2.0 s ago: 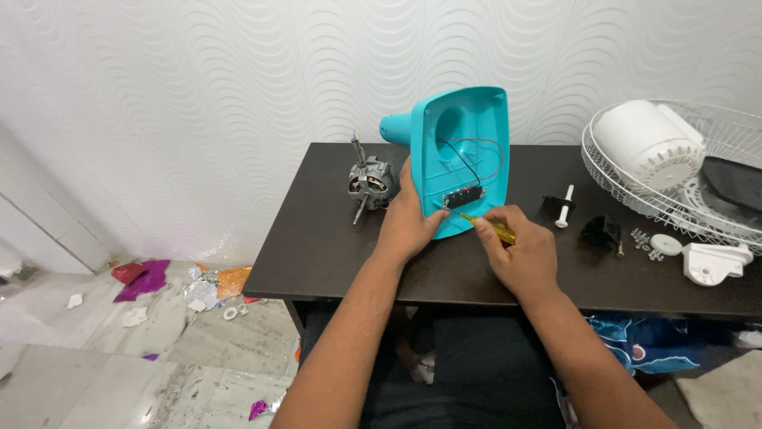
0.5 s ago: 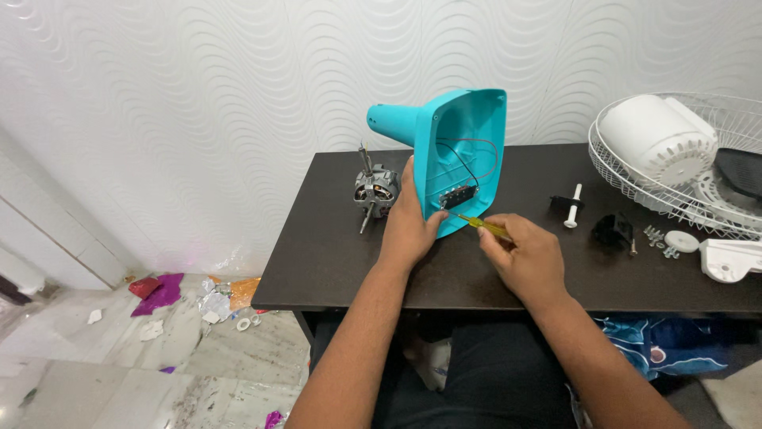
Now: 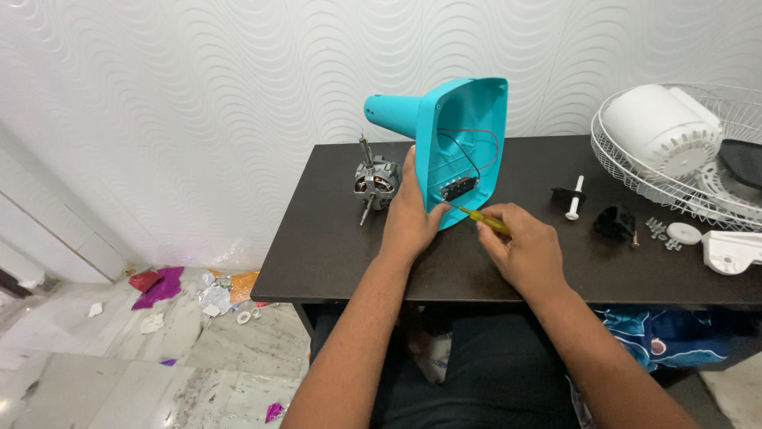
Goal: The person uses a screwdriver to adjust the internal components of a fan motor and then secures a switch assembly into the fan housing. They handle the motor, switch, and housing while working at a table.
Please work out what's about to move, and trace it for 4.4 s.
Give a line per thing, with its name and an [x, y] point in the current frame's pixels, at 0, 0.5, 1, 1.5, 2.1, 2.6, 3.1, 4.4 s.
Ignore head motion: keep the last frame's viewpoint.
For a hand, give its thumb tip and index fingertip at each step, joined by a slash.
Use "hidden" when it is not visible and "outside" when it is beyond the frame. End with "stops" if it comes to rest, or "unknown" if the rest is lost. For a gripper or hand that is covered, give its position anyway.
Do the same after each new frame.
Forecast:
teal fan base housing: [455, 148] [455, 150] [451, 149] [449, 148] [458, 150] [451, 157] [455, 163] [455, 157]
yellow screwdriver: [482, 218] [479, 222] [471, 222] [465, 216] [464, 226] [527, 198] [530, 205] [526, 197]
left hand: [449, 208]/[411, 147] [452, 207]/[413, 144] [447, 206]/[419, 155] [446, 205]/[421, 167] [446, 208]/[426, 169] [446, 210]/[420, 165] [445, 211]/[427, 175] [444, 210]/[427, 169]
right hand: [478, 225]/[486, 215] [474, 228]/[481, 214] [473, 229]/[472, 213] [468, 224]/[467, 212] [469, 219]/[456, 225] [527, 199]/[530, 192] [521, 201]/[524, 190] [528, 200]/[543, 192]

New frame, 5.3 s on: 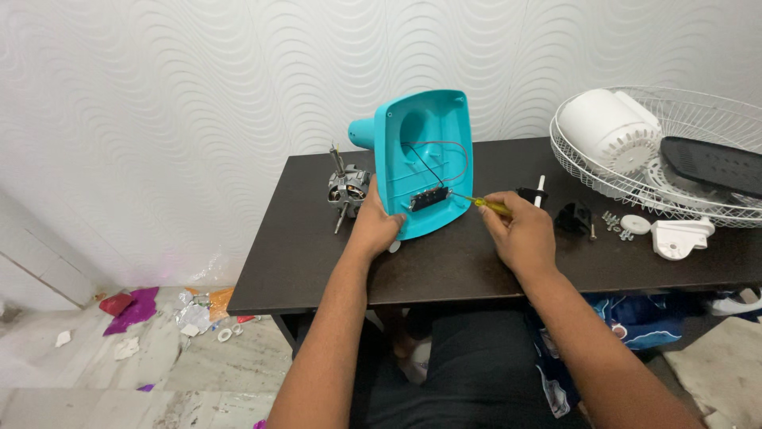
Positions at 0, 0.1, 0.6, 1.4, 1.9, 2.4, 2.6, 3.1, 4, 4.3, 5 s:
yellow screwdriver: [486, 204] [485, 206] [474, 215] [474, 215] [470, 215] [469, 215] [467, 215] [429, 224] [427, 225] [426, 226] [434, 224]
left hand: [400, 217]/[391, 171] [397, 218]/[391, 170] [397, 227]/[400, 172] [398, 229]/[410, 193] [400, 228]/[411, 194] [399, 227]/[409, 195] [393, 224]/[401, 193] [388, 222]/[394, 199] [388, 218]/[394, 187] stops
right hand: [481, 208]/[489, 199] [481, 210]/[487, 200] [476, 223]/[479, 213] [479, 216]/[471, 212] [471, 222]/[465, 206] [471, 216]/[464, 208] [478, 216]/[462, 214] [426, 227]/[425, 213] [425, 232]/[425, 220] [422, 234]/[421, 219] [430, 226]/[426, 215]

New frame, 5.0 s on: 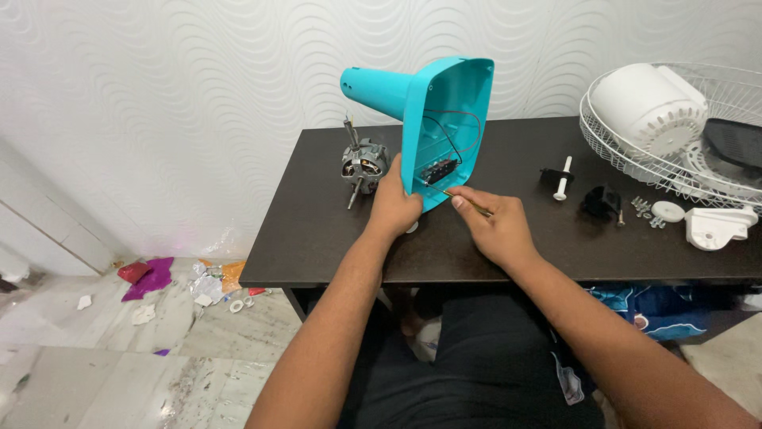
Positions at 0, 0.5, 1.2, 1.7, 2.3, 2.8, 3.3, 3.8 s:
yellow screwdriver: [458, 199] [485, 176] [503, 179] [500, 181] [495, 182] [490, 183] [497, 182] [518, 187]
right hand: [455, 201]/[450, 190] [483, 182]/[482, 168] [498, 186]/[499, 172] [497, 187]/[498, 174] [493, 188]/[490, 178] [493, 188]/[488, 179] [500, 183]/[495, 178] [518, 194]/[517, 175]

